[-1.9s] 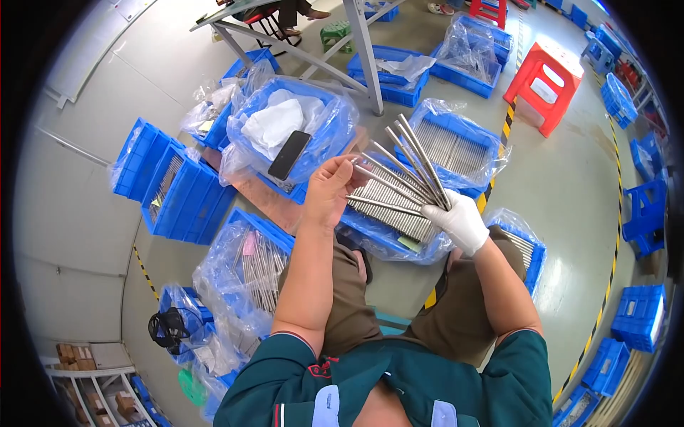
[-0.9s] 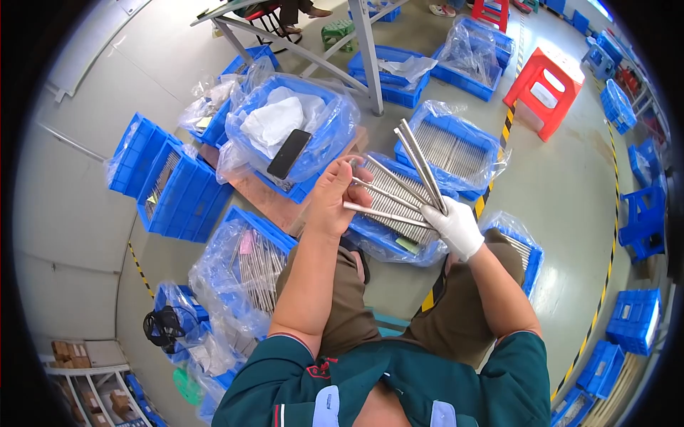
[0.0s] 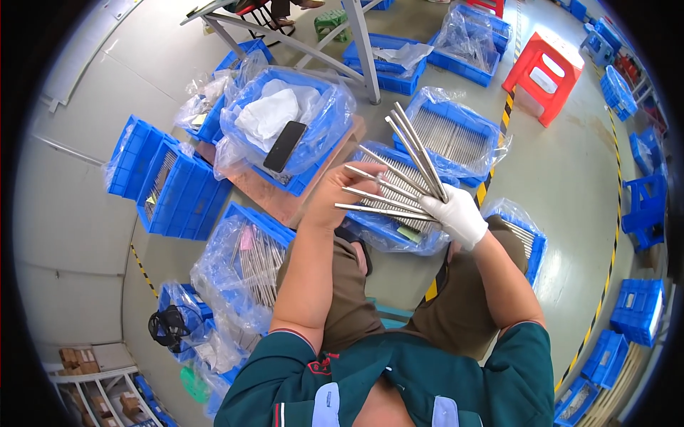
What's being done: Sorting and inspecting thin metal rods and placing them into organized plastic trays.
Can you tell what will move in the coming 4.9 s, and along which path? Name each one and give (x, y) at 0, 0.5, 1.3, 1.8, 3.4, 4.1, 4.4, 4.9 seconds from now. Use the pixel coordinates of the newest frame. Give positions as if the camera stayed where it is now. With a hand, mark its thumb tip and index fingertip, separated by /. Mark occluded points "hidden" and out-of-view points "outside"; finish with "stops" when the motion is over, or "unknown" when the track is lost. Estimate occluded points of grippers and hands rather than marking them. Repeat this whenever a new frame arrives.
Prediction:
bunch of thin metal rods: (402, 179) (403, 185) (398, 198) (391, 203) (382, 214) (379, 234) (378, 244) (395, 224)
small metal plug gauge: (347, 154) (344, 152) (331, 148) (374, 177) (386, 190) (349, 163) (381, 197) (325, 147)
left hand: (374, 188)/(381, 168) (336, 153)/(348, 148) (323, 149)/(339, 144) (366, 180)/(375, 170) (379, 201)/(390, 183) (341, 162)/(354, 159) (375, 199)/(383, 190) (314, 142)/(331, 144)
right hand: (422, 199)/(423, 198) (423, 205)/(422, 206) (417, 216)/(417, 224) (415, 221)/(411, 234) (414, 216)/(408, 254) (403, 236)/(409, 263) (403, 241)/(406, 265) (399, 243)/(402, 249)

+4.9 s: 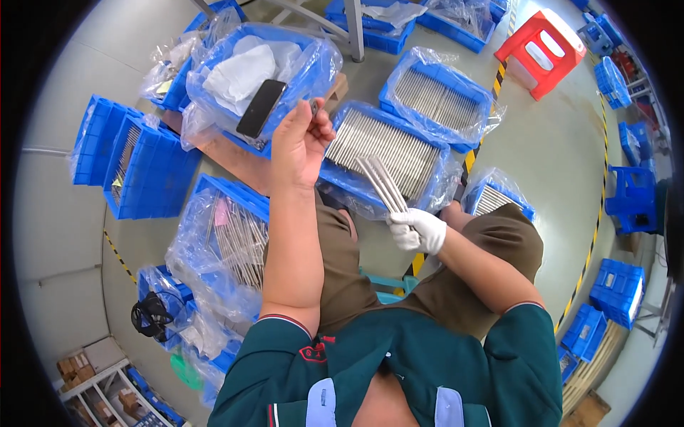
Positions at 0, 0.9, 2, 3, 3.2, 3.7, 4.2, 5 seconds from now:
bunch of thin metal rods: (389, 194) (362, 147) hidden hidden hidden hidden hidden hidden
small metal plug gauge: (314, 109) (413, 160) (400, 152) (376, 140) (377, 137) (373, 136) (378, 111) (380, 125)
left hand: (301, 102)/(321, 104) (404, 164)/(417, 161) (390, 153)/(406, 152) (371, 140)/(386, 140) (372, 137)/(387, 138) (367, 136)/(380, 135) (372, 101)/(384, 121) (375, 117)/(385, 132)
right hand: (393, 215)/(396, 221) (356, 150)/(351, 154) (363, 144)/(373, 147) (362, 106)/(364, 105) (412, 85)/(415, 84) (432, 115)/(443, 121) (428, 111)/(435, 115) (441, 104)/(440, 110)

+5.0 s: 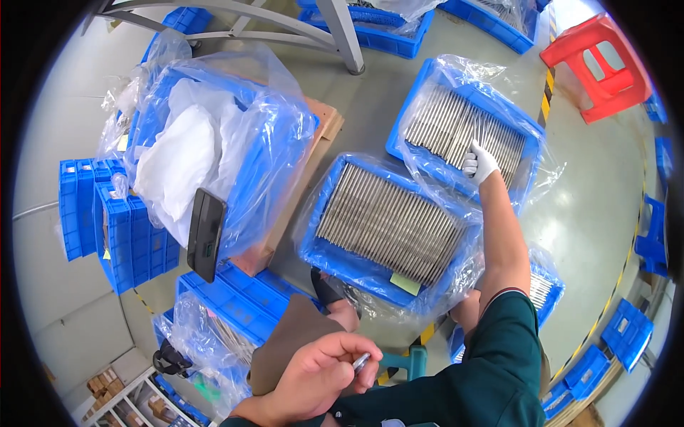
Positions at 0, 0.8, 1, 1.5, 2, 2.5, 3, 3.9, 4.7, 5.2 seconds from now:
bunch of thin metal rods: (476, 146) outside (482, 389) (429, 373) (418, 375) (410, 382) (399, 373) (383, 412) (383, 422) (378, 426)
small metal plug gauge: (361, 361) (313, 360) (306, 373) (298, 401) (315, 397) (309, 405) (304, 413) hidden (272, 420) outside
left hand: (351, 366)/(373, 352) (287, 357)/(318, 352) (280, 377)/(309, 361) (276, 411)/(314, 386) (310, 407)/(323, 387) (356, 411)/(370, 389) (295, 423)/(307, 402) outside/(375, 410) outside/(279, 410) outside/(351, 404)
right hand: (474, 138)/(472, 150) outside/(487, 416) (459, 400)/(461, 396) (432, 393)/(435, 380) (425, 396)/(435, 380) (424, 400)/(438, 383) (420, 391)/(425, 378) (404, 426)/(404, 411) outside/(406, 423) outside/(399, 423)

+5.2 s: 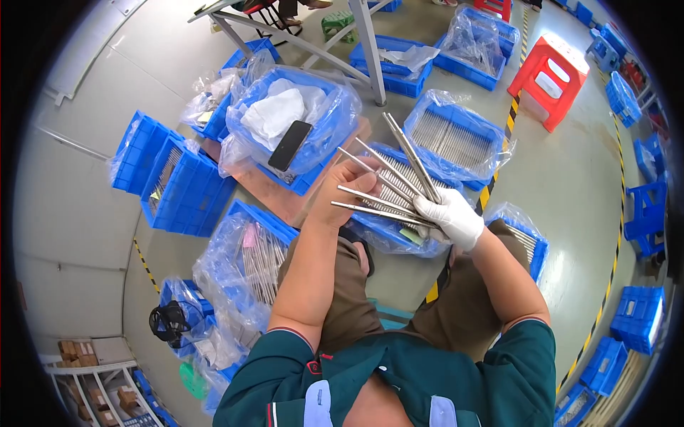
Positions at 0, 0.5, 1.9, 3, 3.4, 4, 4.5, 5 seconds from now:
bunch of thin metal rods: (398, 185) (399, 190) hidden (391, 216) (400, 187) (400, 188) (399, 190) (444, 149)
small metal plug gauge: (331, 148) (319, 153) (345, 154) (313, 140) (360, 154) (371, 160) (384, 169) (395, 177)
left hand: (371, 174)/(381, 163) (308, 161)/(328, 146) (330, 154)/(354, 151) (306, 144)/(320, 137) (355, 153)/(364, 151) (369, 159)/(379, 156) (367, 156)/(372, 156) (384, 169)/(401, 174)

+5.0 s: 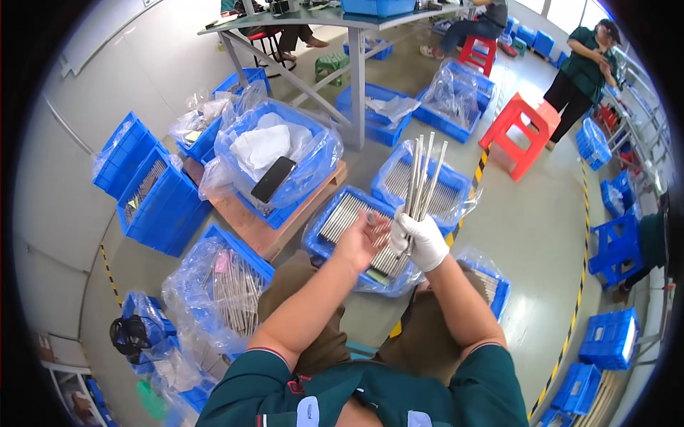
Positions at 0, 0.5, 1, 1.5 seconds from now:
bunch of thin metal rods: (419, 194) (415, 206) (416, 223) (369, 285)
left hand: (362, 210)/(376, 215) (387, 215)/(405, 220) (378, 214)/(379, 227) (377, 235)/(372, 230)
right hand: (403, 215)/(405, 226) (401, 193)/(406, 184) (480, 183)/(462, 183) (383, 294)/(364, 313)

